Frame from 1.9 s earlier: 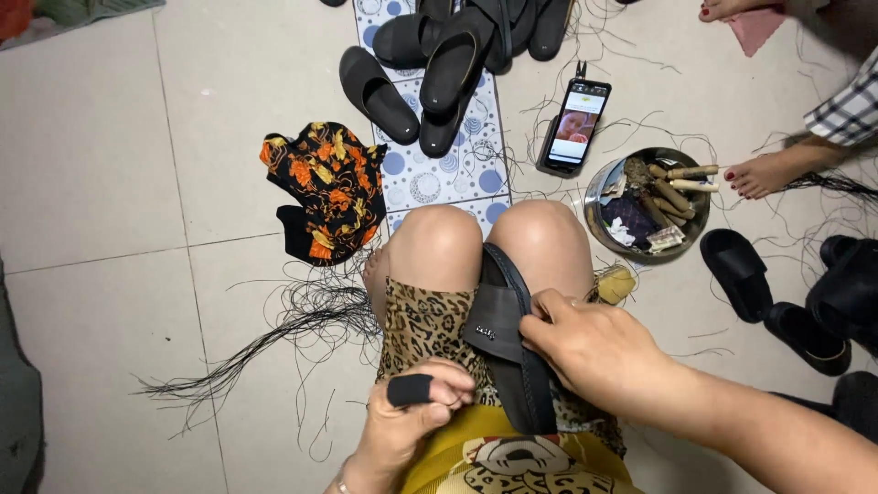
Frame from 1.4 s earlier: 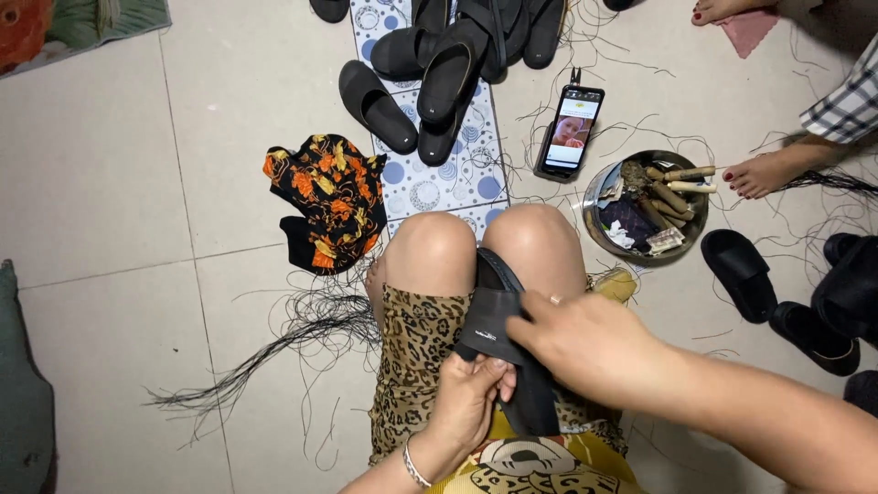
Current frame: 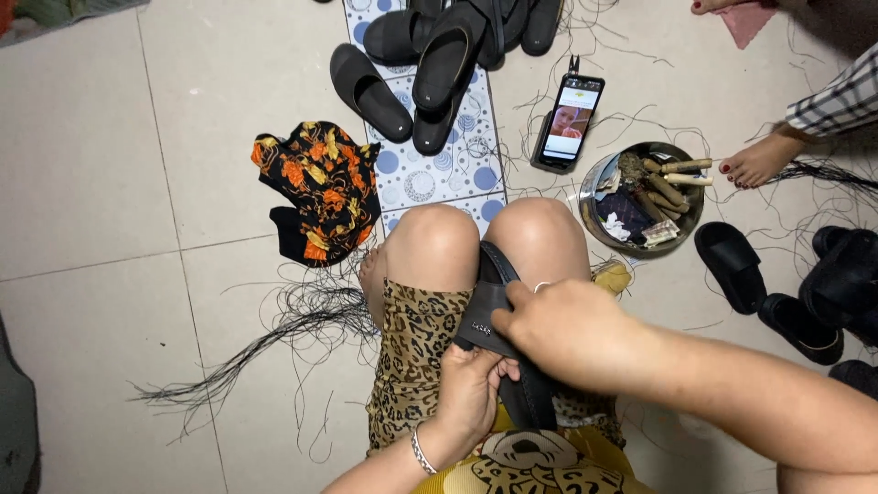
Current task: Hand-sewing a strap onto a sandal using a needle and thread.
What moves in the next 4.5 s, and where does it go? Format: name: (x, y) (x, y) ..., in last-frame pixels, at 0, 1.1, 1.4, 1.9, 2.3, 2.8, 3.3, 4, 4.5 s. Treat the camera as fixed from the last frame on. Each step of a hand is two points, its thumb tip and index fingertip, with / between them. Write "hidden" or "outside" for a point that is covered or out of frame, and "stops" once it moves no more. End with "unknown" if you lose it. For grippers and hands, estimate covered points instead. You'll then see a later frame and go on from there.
black slide sandal with logo strap: (499, 333) (515, 330) (515, 330) (515, 330) (515, 330) (515, 330) (515, 330) (521, 329) (526, 327)
wooden-handled sewing awl: hidden (632, 373) (619, 346) (612, 342) (607, 340) (601, 337) (593, 337) (582, 337) (585, 331)
black sewing thread strand: hidden (565, 315) (562, 310) (568, 299) (572, 314) (552, 317) (555, 320) (582, 294) (582, 294)
left hand: (503, 348)/(501, 339) (449, 364)/(459, 342) (445, 357)/(455, 336) (416, 356)/(423, 338) (282, 349)/(277, 329) (510, 430)/(519, 413) (500, 396)/(477, 415) (522, 379)/(489, 288) (534, 370)/(515, 282)
right hand: (527, 333)/(523, 319) (599, 404)/(606, 387) (584, 363)/(589, 369) (573, 319)/(575, 311) unknown

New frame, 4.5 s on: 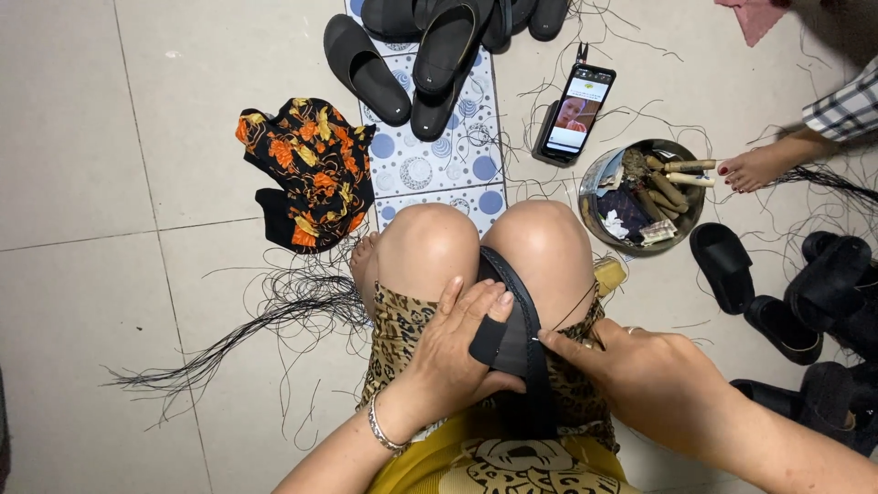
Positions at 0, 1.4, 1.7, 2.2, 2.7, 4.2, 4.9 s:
wooden-handled sewing awl: (576, 344) (585, 340) (585, 352) (585, 344) hidden (652, 369) (602, 345)
black sewing thread strand: (576, 307) (576, 318) (598, 300) (578, 315) hidden (580, 337) (600, 319)
left hand: (525, 386)/(509, 297) (485, 454)/(474, 455) (507, 400)/(490, 408) (382, 385)/(396, 363) (459, 413)/(456, 408) (471, 381)/(472, 386) (448, 378)/(452, 369)
right hand: (598, 371)/(554, 332) (574, 355)/(563, 346) (625, 275)/(619, 310) (672, 270)/(661, 257) (556, 363)/(543, 330) (628, 374)/(632, 364) (580, 353)/(577, 363)

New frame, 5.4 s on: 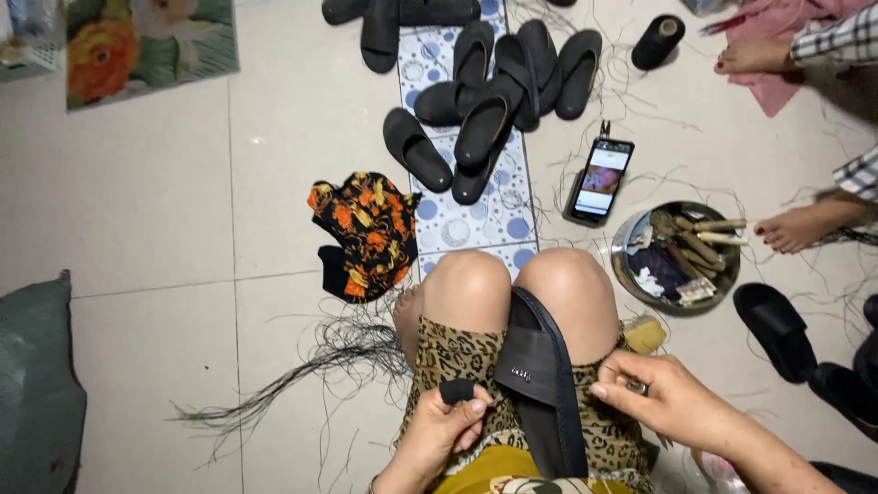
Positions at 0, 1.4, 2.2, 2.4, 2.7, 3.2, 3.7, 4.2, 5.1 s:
wooden-handled sewing awl: (634, 386) hidden hidden (710, 329) hidden hidden hidden hidden hidden
black sewing thread strand: (593, 364) (607, 352) (627, 342) (597, 351) hidden hidden hidden hidden (592, 359)
left hand: (480, 405)/(486, 403) (486, 438)/(485, 431) (493, 461)/(470, 480) (402, 402)/(416, 381) (532, 407)/(495, 328) (560, 395)/(536, 320) (477, 404)/(478, 401) (529, 411)/(527, 405) (465, 407)/(473, 411)
right hand: (602, 395)/(614, 396) (707, 328)/(713, 314) (607, 325)/(610, 361) (688, 302)/(693, 261) (609, 388)/(577, 356) (626, 395)/(577, 355) (574, 385)/(569, 364) (566, 377)/(565, 366) (610, 449)/(616, 439)

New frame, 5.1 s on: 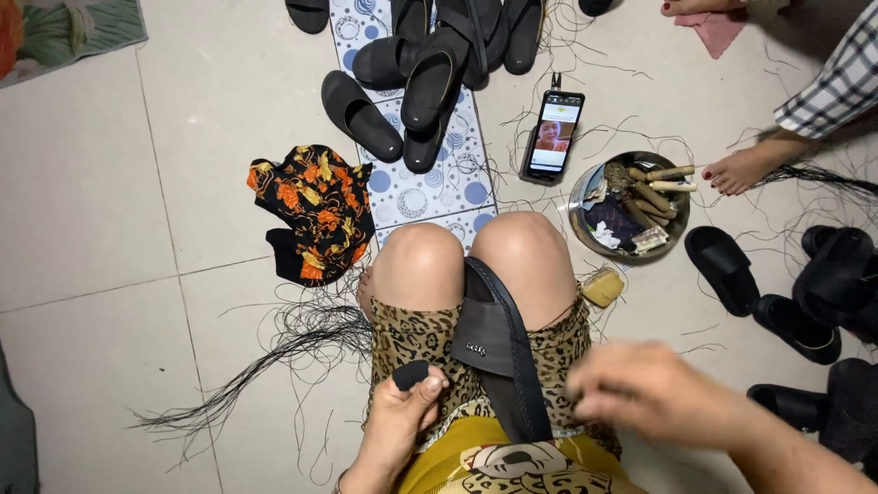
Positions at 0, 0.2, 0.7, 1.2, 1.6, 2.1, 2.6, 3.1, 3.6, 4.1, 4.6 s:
black slide sandal with logo strap: (501, 349) (501, 349) (501, 349) (501, 349) (501, 349) (501, 349) (506, 345) (507, 353) (520, 355) stops
black sewing thread strand: (560, 322) (545, 332) (557, 322) (565, 331) (553, 320) (565, 323) (548, 339) (553, 333) (568, 308) stops
left hand: (437, 382)/(445, 385) (440, 380)/(447, 379) (440, 381)/(447, 380) (419, 380)/(424, 383) (375, 368)/(380, 352) (414, 386)/(417, 357) (477, 384)/(459, 349) (457, 441)/(465, 436) (521, 408)/(494, 314) (528, 385)/(508, 298) (536, 382)/(505, 297)
right hand: (579, 414)/(585, 402) (562, 359)/(553, 347) (572, 361)/(579, 314) (565, 394)/(569, 401) (574, 319)/(575, 311) (811, 248)/(831, 236) (563, 367)/(553, 358) (602, 275)/(597, 292) (588, 369)/(552, 348) (596, 367)/(548, 336) (560, 356)/(552, 338)

